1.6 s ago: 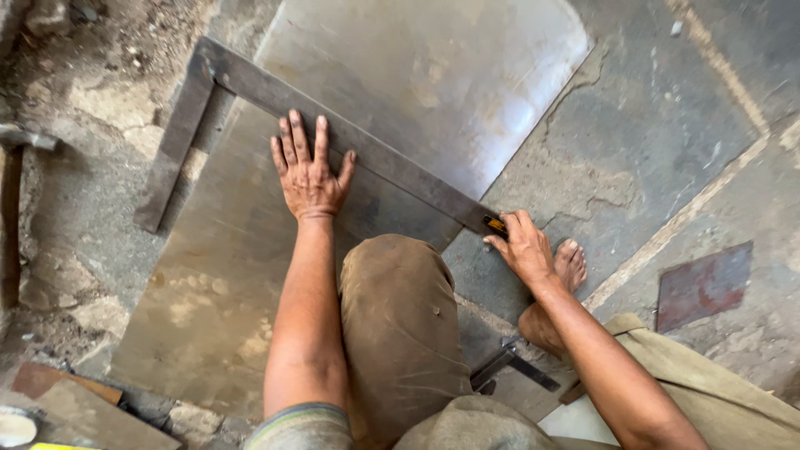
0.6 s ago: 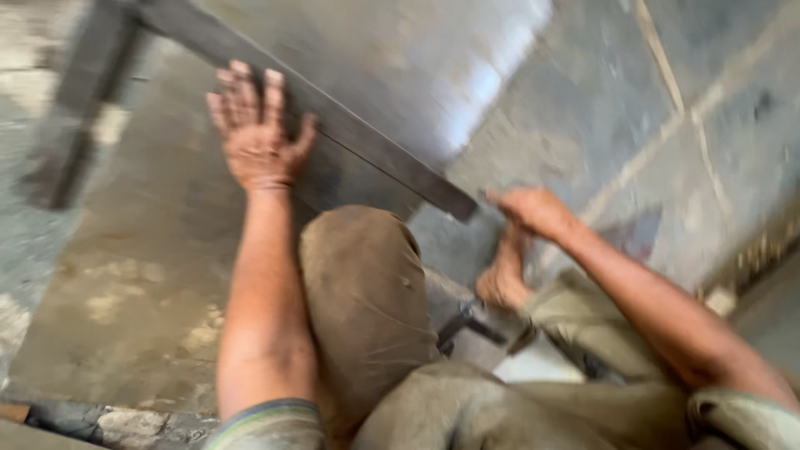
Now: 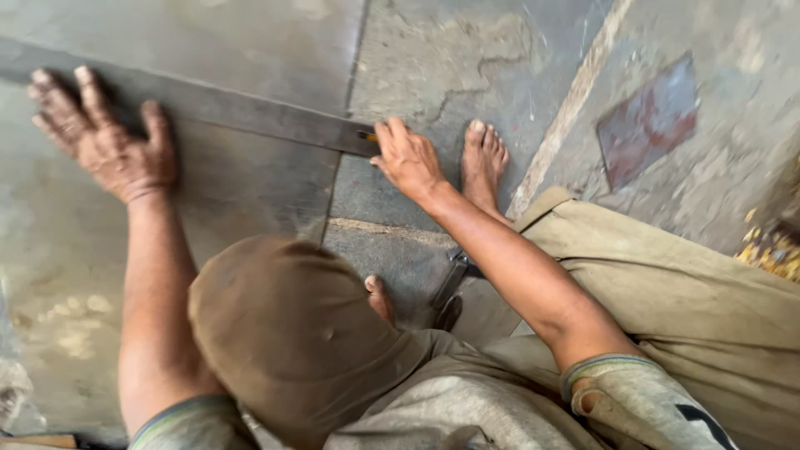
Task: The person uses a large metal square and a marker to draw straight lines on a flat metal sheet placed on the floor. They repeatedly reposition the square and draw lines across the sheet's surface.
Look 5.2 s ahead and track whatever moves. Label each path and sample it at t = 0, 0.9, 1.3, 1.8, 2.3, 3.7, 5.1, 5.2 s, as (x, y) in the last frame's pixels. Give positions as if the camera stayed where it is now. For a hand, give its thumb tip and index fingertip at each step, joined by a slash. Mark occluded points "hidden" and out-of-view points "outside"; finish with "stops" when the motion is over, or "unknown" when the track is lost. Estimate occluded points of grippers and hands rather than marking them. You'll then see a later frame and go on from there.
large L-shaped metal square: (138, 93) (157, 137) (127, 129) (128, 121) (110, 119) (164, 136) (157, 106) (154, 104)
yellow and black marking knife: (370, 136) (347, 211) (343, 203) (321, 170) (316, 176) hidden (381, 163) (381, 164)
large flat metal sheet: (162, 150) (162, 150) (162, 150) (165, 172) (171, 166) (183, 144) stops
left hand: (147, 122)/(83, 76) (102, 121)/(40, 100) (149, 265)/(107, 268) (251, 366)/(235, 382) (269, 379)/(251, 397) (62, 136)/outside (71, 102)/(6, 70) (72, 100)/(6, 67)
right hand: (375, 161)/(380, 125) (343, 221)/(356, 189) (339, 230)/(349, 193) (306, 208)/(321, 169) (290, 187)/(309, 181) (369, 189)/(379, 151) (373, 166)/(380, 133) (373, 168)/(380, 134)

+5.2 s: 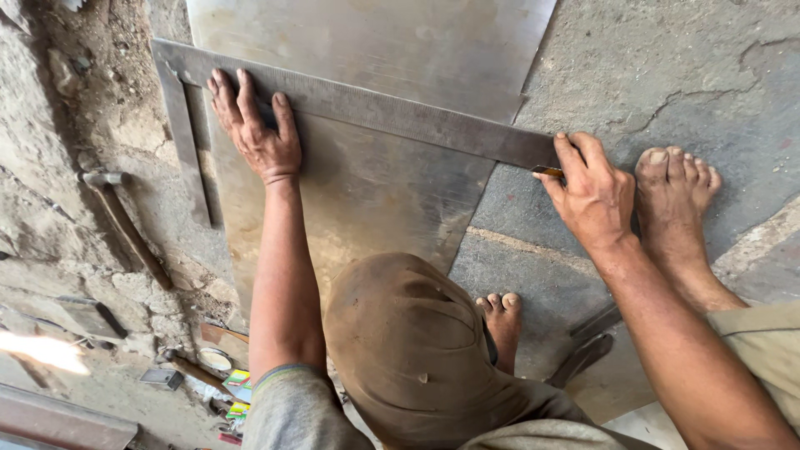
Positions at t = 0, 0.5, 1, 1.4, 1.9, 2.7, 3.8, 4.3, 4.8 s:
yellow and black marking knife: (551, 172) (543, 173) (536, 175) (534, 170) (532, 177) (545, 167) (549, 150) (554, 150) (563, 152)
left hand: (278, 95)/(239, 70) (257, 102)/(224, 76) (241, 104)/(220, 104) (240, 103)/(229, 105) (240, 106)/(234, 108) (254, 103)/(219, 93) (288, 98)/(246, 65) (297, 84)/(257, 60) (302, 86)/(264, 64)
right hand: (540, 175)/(559, 137) (534, 181)/(557, 140) (531, 182)/(554, 143) (529, 178)/(553, 139) (527, 185)/(552, 142) (534, 178)/(558, 139) (549, 168)/(573, 142) (551, 165)/(569, 142) (556, 167)/(576, 135)

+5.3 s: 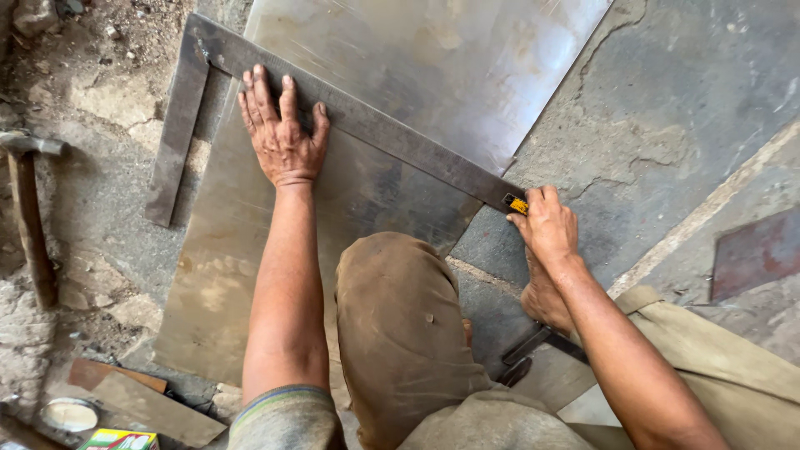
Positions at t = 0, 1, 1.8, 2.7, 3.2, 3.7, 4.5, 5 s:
yellow and black marking knife: (519, 205) hidden hidden (496, 200) (494, 198) (501, 194) (512, 194) (460, 110)
left hand: (318, 104)/(288, 75) (339, 103)/(299, 71) (316, 118)/(288, 80) unknown
right hand: (510, 217)/(530, 197) (286, 51)/(246, 16) (479, 166)/(448, 141) (487, 214)/(505, 185) (491, 211)/(508, 188) (500, 212)/(511, 195) (501, 211)/(520, 187) (459, 121)/(461, 101)

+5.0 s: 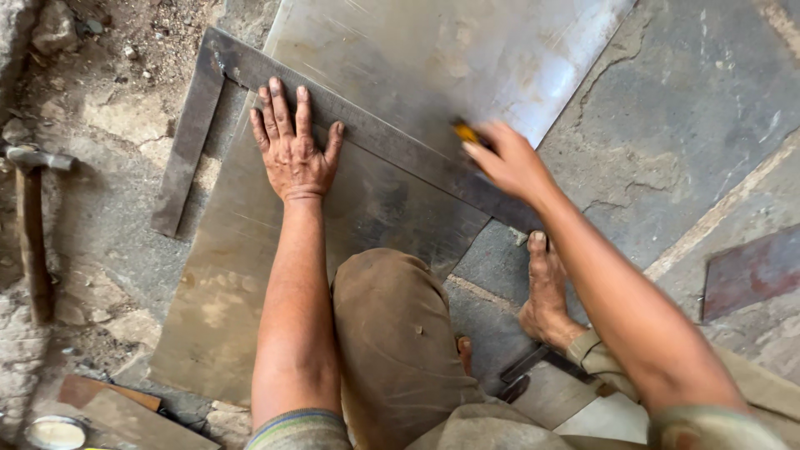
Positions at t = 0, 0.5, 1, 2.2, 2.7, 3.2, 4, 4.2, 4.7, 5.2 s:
large L-shaped metal square: (360, 126) (365, 128) (351, 128) (373, 143) (358, 140) (357, 138) (354, 133) (352, 130) (360, 126) (370, 124)
yellow and black marking knife: (468, 134) hidden hidden (507, 215) (506, 216) (505, 211) (511, 211) (513, 211) (489, 139) (285, 52)
left hand: (340, 123)/(300, 84) (345, 122)/(304, 81) (319, 140)/(288, 88) unknown
right hand: (467, 145)/(469, 125) (298, 70)/(273, 45) (527, 204)/(498, 180) (500, 232)/(521, 206) (505, 228)/(518, 207) (514, 220)/(519, 215) (507, 225)/(521, 214) (504, 227)/(523, 211) (486, 153)/(487, 143) (307, 62)/(303, 50)

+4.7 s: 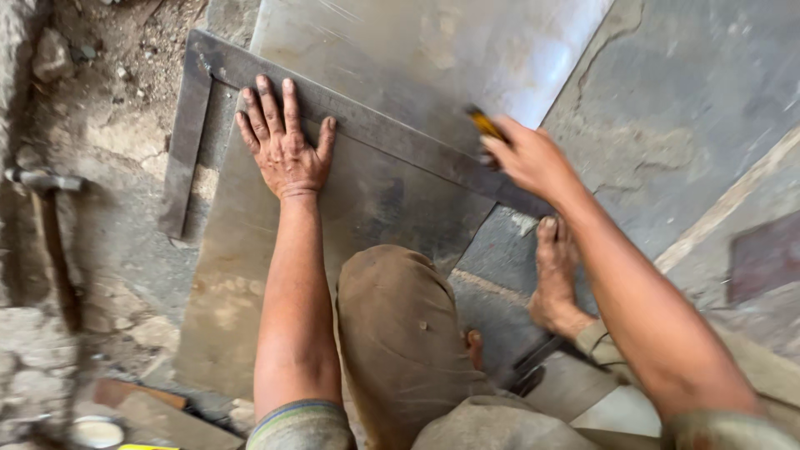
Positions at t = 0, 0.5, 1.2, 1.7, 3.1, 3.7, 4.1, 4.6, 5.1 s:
large L-shaped metal square: (356, 120) (366, 117) (345, 120) (362, 132) (366, 102) (363, 102) (367, 101) (357, 95) (352, 91)
yellow and black marking knife: (488, 126) (276, 51) hidden hidden (530, 180) (519, 183) (520, 178) (509, 170) (505, 170)
left hand: (332, 118)/(285, 79) (349, 118)/(303, 77) (339, 128)/(293, 82) (324, 127)/(279, 89) (318, 90)/(266, 46) (291, 88)/(241, 44) (282, 87)/(224, 45) (290, 81)/(241, 38) (312, 88)/(264, 40)
right hand: (485, 141)/(487, 130) (298, 59)/(294, 47) (490, 164)/(479, 151) (548, 197)/(536, 184) (521, 192)/(543, 160) (514, 197)/(540, 166) (515, 193)/(539, 161) (527, 176)/(532, 168) (535, 187)/(534, 179)

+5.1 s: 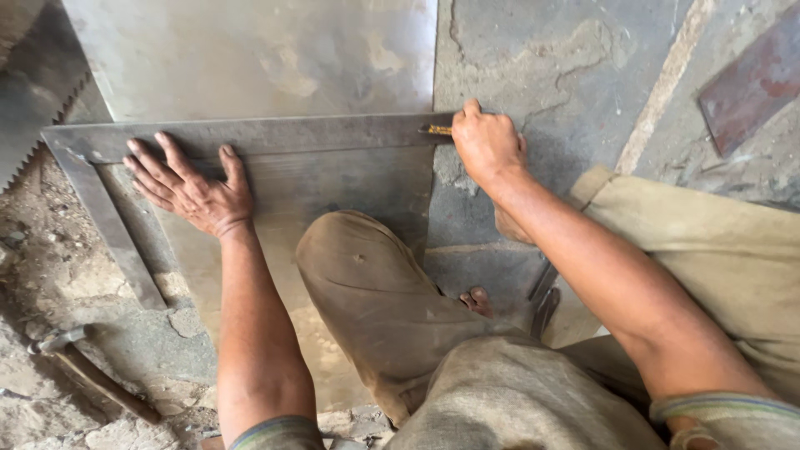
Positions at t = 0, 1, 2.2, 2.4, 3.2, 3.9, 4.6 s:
large L-shaped metal square: (256, 135) (261, 133) (258, 122) (261, 119) (274, 122) (268, 118) (260, 111)
yellow and black marking knife: (440, 130) (463, 122) hidden hidden (454, 111) (444, 110) (464, 100)
left hand: (223, 147)/(155, 131) (237, 138)/(174, 127) (259, 126)/(189, 112) (256, 137)/(188, 116) (216, 147)/(145, 130) (216, 139)/(145, 118) (236, 122)/(168, 108)
right hand: (474, 134)/(471, 127) (467, 136)/(484, 120) (268, 98)/(250, 90) (484, 105)/(463, 94) (455, 134)/(462, 92) (457, 96)/(466, 91) (466, 121)/(473, 84)

